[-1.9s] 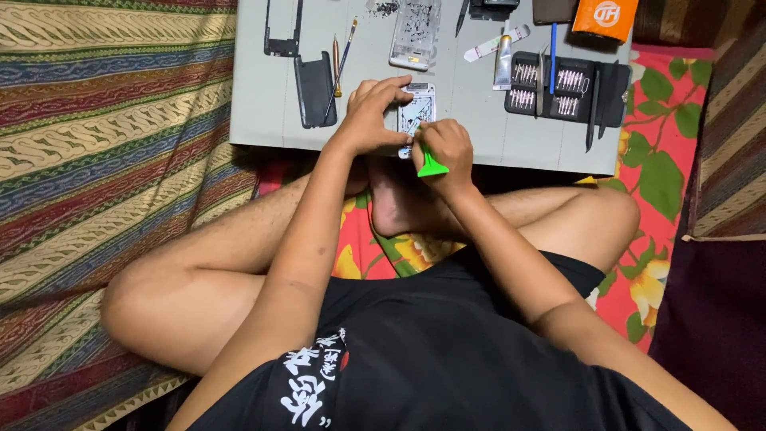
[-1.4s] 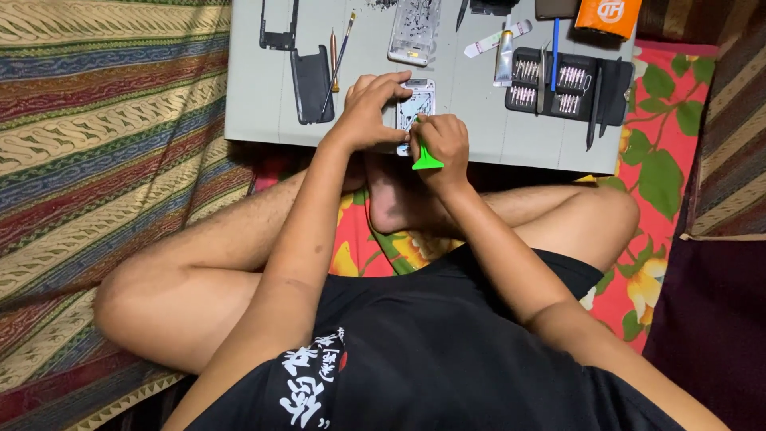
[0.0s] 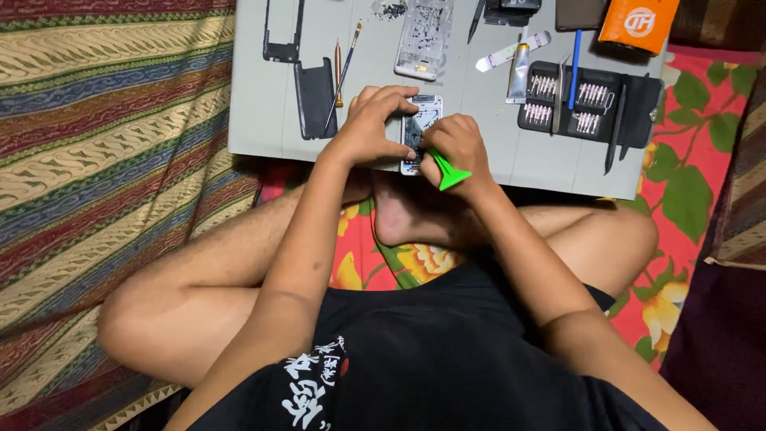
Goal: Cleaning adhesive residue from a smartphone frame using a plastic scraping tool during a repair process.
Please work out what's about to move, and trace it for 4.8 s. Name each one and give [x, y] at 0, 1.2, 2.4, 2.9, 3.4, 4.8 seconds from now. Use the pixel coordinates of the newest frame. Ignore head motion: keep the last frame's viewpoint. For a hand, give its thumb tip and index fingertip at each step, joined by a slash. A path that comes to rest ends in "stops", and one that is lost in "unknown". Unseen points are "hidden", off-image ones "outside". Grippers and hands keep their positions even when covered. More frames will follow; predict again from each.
green plastic scraper: [444, 168] [443, 168] [446, 167] [445, 168] [456, 155] [455, 146]
left hand: [411, 156]/[414, 113] [413, 158]/[416, 113] [414, 157]/[417, 113] [413, 156]/[416, 114] [415, 154]/[418, 112] [428, 130]/[429, 126]
right hand: [424, 148]/[423, 148] [428, 141]/[425, 144] [429, 140]/[425, 145] [429, 144]/[426, 149] [443, 132]/[435, 133] [443, 125]/[441, 120]

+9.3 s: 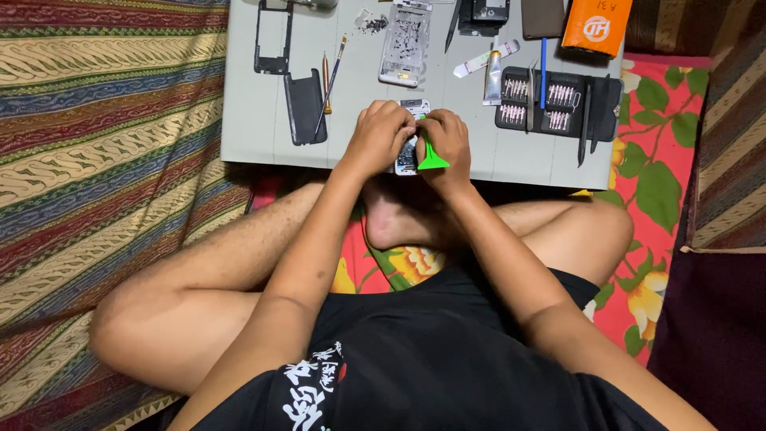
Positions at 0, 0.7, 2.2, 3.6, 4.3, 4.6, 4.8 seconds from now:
left hand: [412, 129]/[409, 128] [407, 138]/[407, 132] [384, 98]/[385, 95] [405, 133]/[406, 110] [405, 122]/[407, 119] stops

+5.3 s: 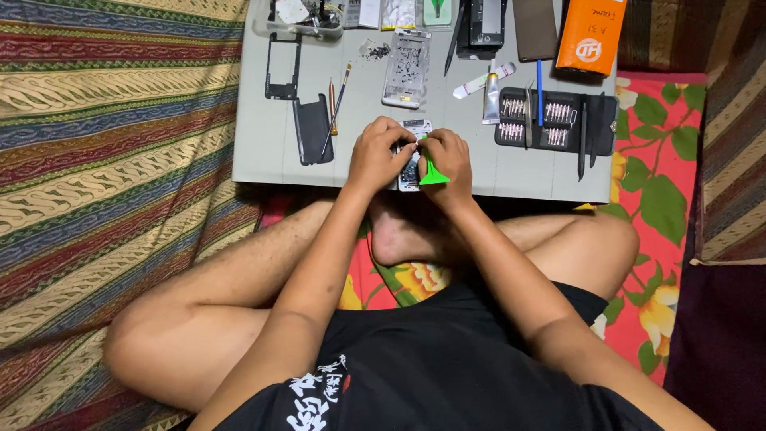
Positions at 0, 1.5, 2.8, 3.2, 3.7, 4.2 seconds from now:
right hand: [425, 151]/[420, 144] [423, 154]/[417, 151] [419, 156]/[412, 156] stops

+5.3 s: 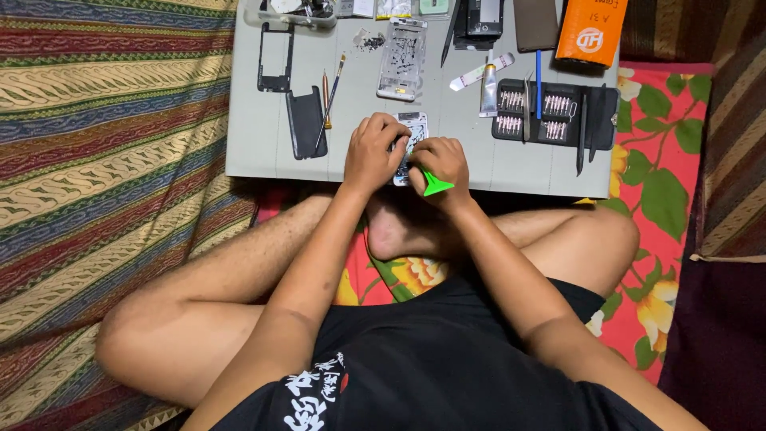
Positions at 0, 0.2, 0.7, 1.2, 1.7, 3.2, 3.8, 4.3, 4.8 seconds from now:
green plastic scraper: [430, 177] [427, 174] [429, 174] [428, 175] [428, 177] [449, 162] stops
left hand: [406, 139]/[406, 137] [406, 140]/[406, 136] [406, 140]/[406, 136] [406, 140]/[406, 138] [405, 140]/[406, 138] [413, 155]/[409, 137] [416, 143]/[415, 143] stops
right hand: [415, 159]/[410, 162] [416, 154]/[408, 154] [419, 153]/[411, 155] [415, 156]/[408, 156] [414, 156]/[407, 157] [430, 146]/[421, 144] stops

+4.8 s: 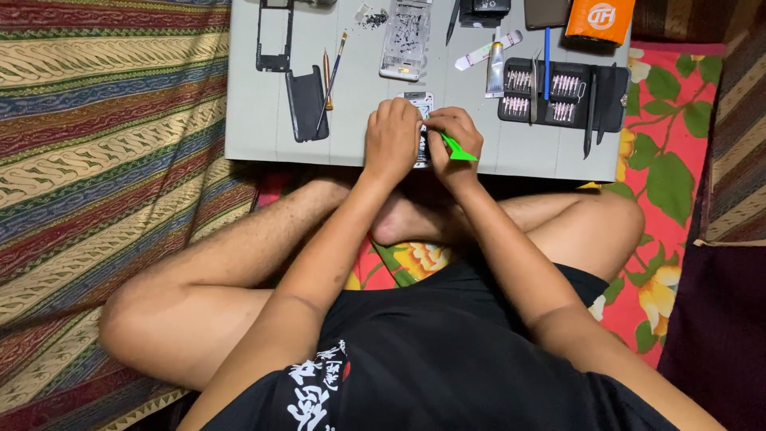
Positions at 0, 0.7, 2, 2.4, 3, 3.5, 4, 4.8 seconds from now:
green plastic scraper: [451, 144] [450, 144] [442, 149] [443, 148] [441, 145] [442, 145] [440, 147] [435, 150]
left hand: [418, 122]/[416, 123] [419, 127]/[415, 126] [413, 129]/[416, 118] [415, 130]/[415, 126] [416, 129]/[417, 123] [418, 125]/[418, 123] [416, 118]/[412, 118] [405, 112]/[406, 111]

